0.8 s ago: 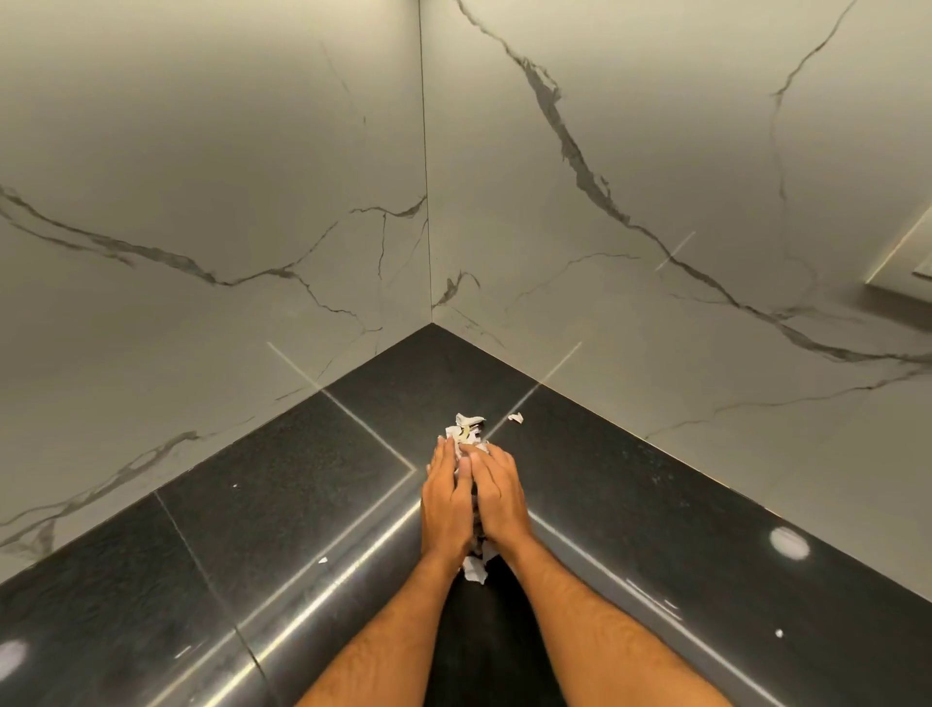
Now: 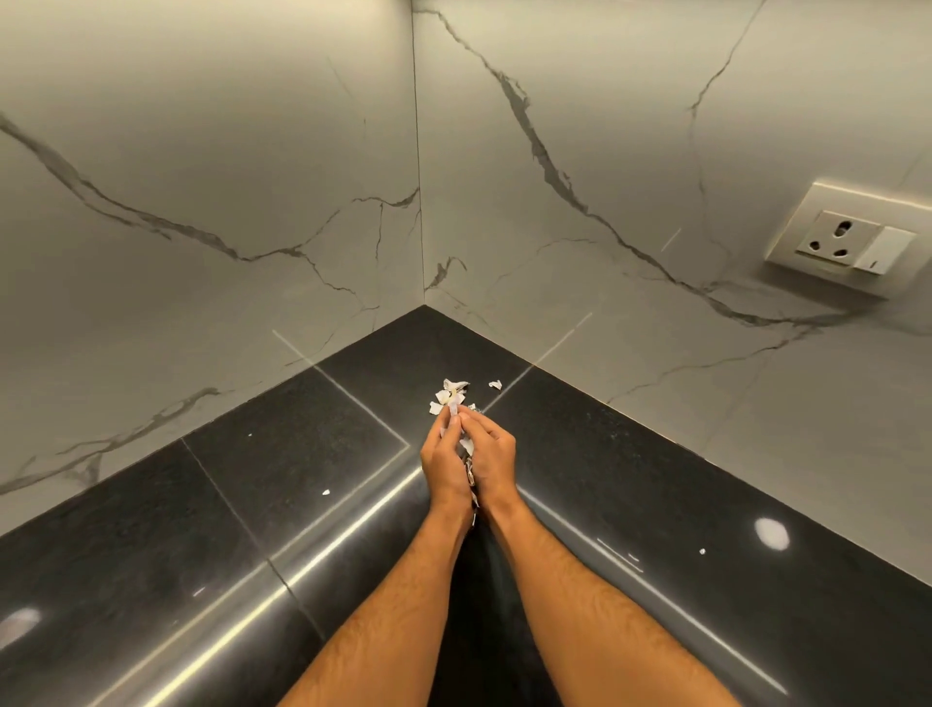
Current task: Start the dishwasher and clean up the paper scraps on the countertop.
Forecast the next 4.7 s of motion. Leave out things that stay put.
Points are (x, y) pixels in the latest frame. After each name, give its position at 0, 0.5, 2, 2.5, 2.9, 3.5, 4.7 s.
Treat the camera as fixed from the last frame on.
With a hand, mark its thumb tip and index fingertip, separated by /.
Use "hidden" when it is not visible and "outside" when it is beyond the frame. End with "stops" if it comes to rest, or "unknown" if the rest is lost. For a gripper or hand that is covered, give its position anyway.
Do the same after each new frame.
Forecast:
large bunch of white paper scraps: (466, 455) (418, 611) outside outside outside outside hidden
left hand: (462, 422)/(464, 403) (412, 545)/(412, 511) outside unknown
right hand: (457, 421)/(450, 409) (413, 548)/(401, 529) outside unknown

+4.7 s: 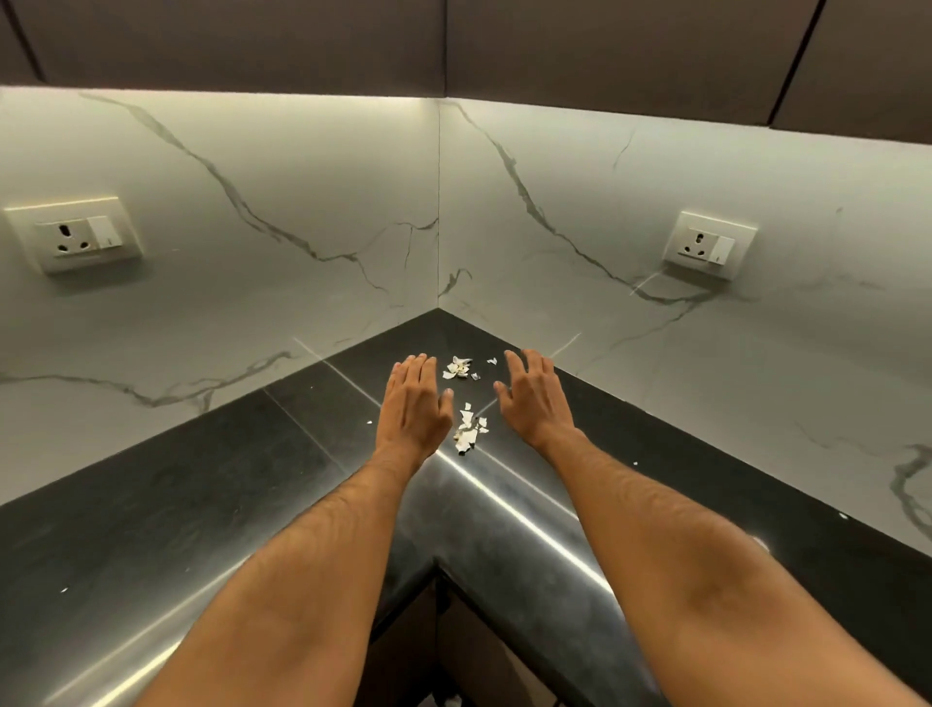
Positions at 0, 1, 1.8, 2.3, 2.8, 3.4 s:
small bunch of white paper scraps: (466, 408) (466, 408) (468, 425) (470, 440) (470, 437) (473, 469)
left hand: (447, 390)/(429, 357) (454, 357)/(446, 340) (463, 388)/(460, 374) (463, 422)/(466, 412) unknown
right hand: (499, 384)/(515, 352) (481, 360)/(495, 346) (465, 388)/(465, 379) (467, 413)/(461, 416) (467, 416)/(457, 415) (469, 448)/(461, 446)

